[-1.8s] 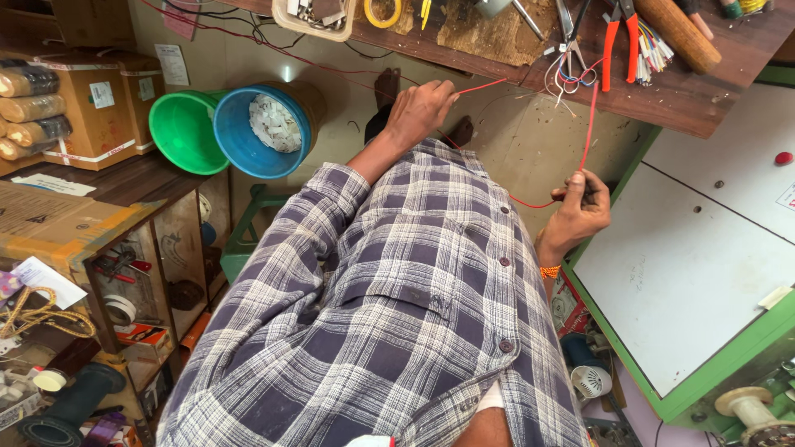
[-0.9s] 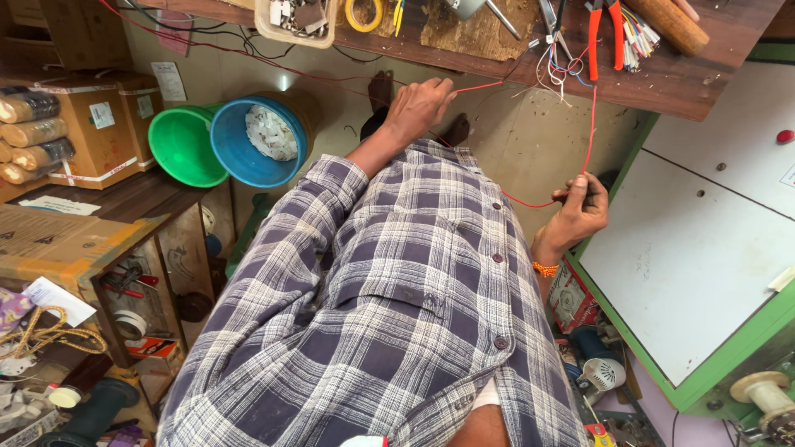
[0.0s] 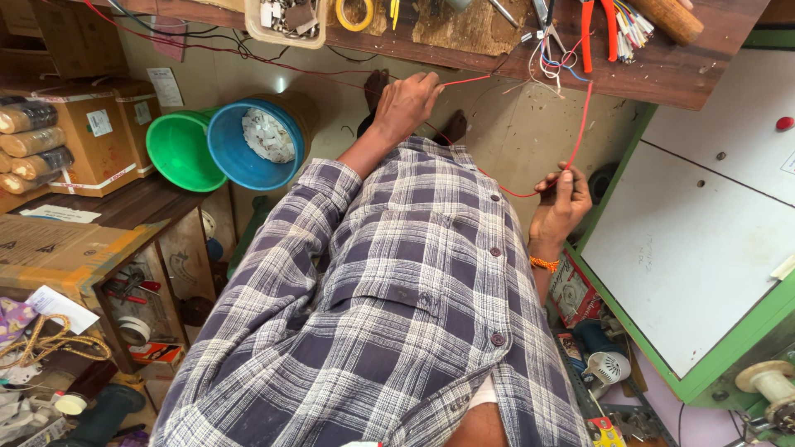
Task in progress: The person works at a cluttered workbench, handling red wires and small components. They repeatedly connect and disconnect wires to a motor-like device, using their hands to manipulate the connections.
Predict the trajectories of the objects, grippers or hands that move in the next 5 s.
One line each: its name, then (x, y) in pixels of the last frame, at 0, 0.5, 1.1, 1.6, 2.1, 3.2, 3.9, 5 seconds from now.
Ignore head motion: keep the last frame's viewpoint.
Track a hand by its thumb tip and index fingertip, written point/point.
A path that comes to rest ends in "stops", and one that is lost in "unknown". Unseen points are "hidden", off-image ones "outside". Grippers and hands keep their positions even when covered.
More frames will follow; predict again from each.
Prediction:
red twin test wire: (571, 158) (544, 162) (506, 158) (498, 144) stops
right hand: (566, 172)/(561, 165) (540, 177)/(540, 169) (505, 175)/(506, 168) (499, 160)/(501, 154) (500, 157)/(501, 150) stops

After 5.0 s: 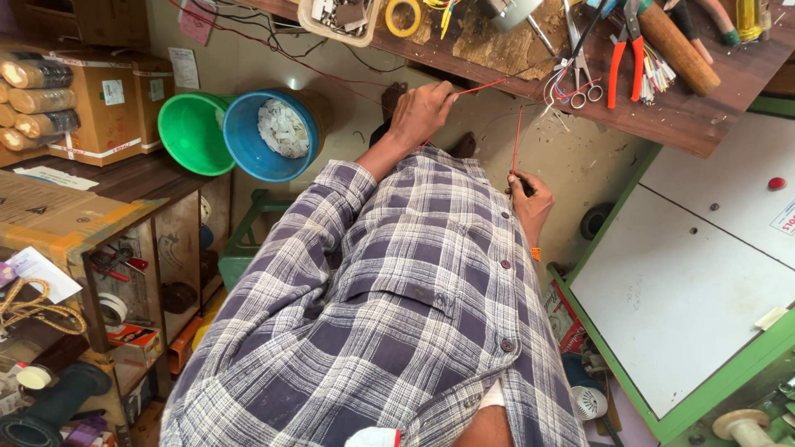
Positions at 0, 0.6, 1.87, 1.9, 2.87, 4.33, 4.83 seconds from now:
red twin test wire: (514, 163) (514, 163) (515, 160) (515, 160) (551, 225) (556, 266) (552, 255)
left hand: (456, 95)/(445, 97) (457, 94)/(446, 95) (458, 88)/(448, 90) (459, 88)/(448, 90) (412, 117)/(410, 116) unknown
right hand: (513, 177)/(514, 173) (513, 176)/(514, 172) (514, 176)/(516, 171) (514, 176)/(516, 171) (590, 215)/(590, 215) (661, 287)/(661, 282) (657, 273)/(661, 270)

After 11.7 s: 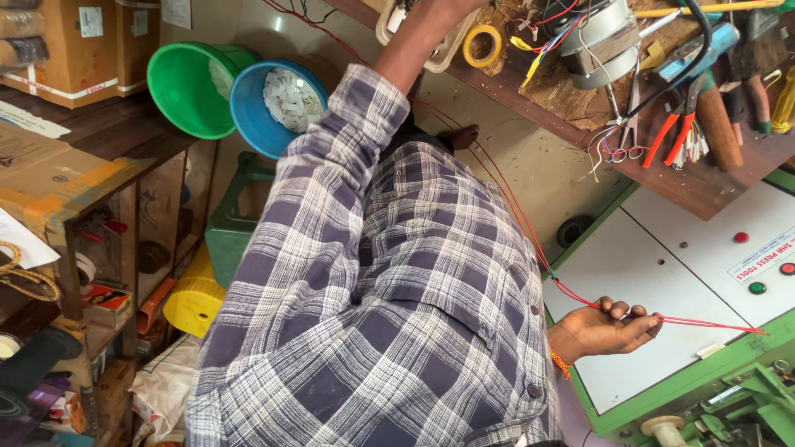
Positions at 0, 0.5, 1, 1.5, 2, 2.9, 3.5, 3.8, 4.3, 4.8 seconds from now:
red twin test wire: (571, 294) (563, 289) (561, 274) (552, 273) (548, 269) (543, 231) (522, 248) hidden hidden hidden
black cable with coloured wire ends: (704, 22) (704, 22) (704, 22) (704, 22) (704, 22) (704, 22) (704, 22) (704, 22) (704, 22) outside
right hand: (662, 323)/(654, 314) (652, 315)/(645, 307) (646, 298)/(642, 291) (634, 298)/(630, 292) (624, 298)/(621, 291) (617, 248)/(610, 240) (568, 258)/(553, 249) (585, 276)/(579, 271) (578, 87)/(581, 67) (503, 11)/outside

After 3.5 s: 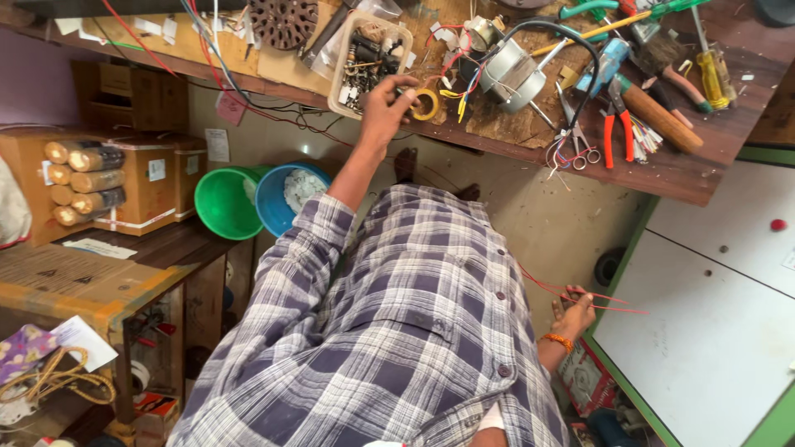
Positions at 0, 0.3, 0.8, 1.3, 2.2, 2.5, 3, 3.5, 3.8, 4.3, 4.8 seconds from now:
black cable with coloured wire ends: (591, 50) (591, 50) (591, 50) (567, 30) (576, 34) (574, 35) (572, 35) (572, 33) (571, 36) (578, 43) (577, 44)
left hand: (414, 94)/(417, 86) (431, 95)/(425, 86) (430, 76)/(431, 65) (424, 74)/(424, 63) (436, 82)/(430, 73) (441, 90)/(434, 81) (449, 86)/(445, 76) (463, 78)/(458, 72) (454, 71)/(449, 62) (456, 66)/(462, 65) (459, 76)/(457, 66)
right hand: (598, 288)/(580, 281) (623, 303)/(615, 300) (515, 115)/(511, 100) (440, 79)/(431, 64) (448, 79)/(451, 78) (455, 88)/(454, 87) (466, 81)/(466, 80) (476, 76)/(481, 75) (470, 73)/(473, 69) stops

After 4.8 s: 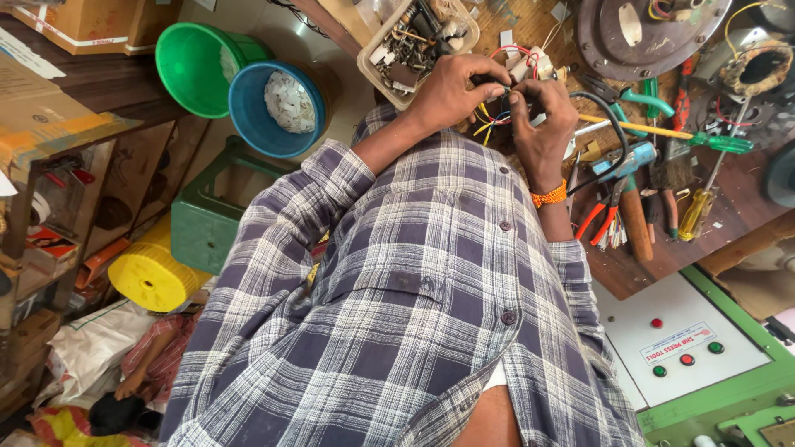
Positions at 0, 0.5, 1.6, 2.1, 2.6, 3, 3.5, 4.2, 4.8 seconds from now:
black cable with coloured wire ends: (617, 127) (617, 127) (617, 124) (618, 130) (617, 130) (617, 130) (617, 126) (616, 98) (627, 113)
left hand: (500, 89)/(504, 77) (500, 107)/(501, 95) (518, 123)/(531, 109) (513, 101)/(518, 90) (512, 102)/(517, 96) (509, 104)/(512, 94) (517, 101)/(519, 94) (369, 37)/(371, 29) outside
right hand: (515, 94)/(522, 91) (517, 106)/(520, 107) (524, 111)/(526, 113) (523, 104)/(524, 106) (522, 106)/(522, 107) (520, 104)/(521, 106) (521, 103)/(522, 104) (561, 119)/(564, 99) (473, 180)/(462, 167)

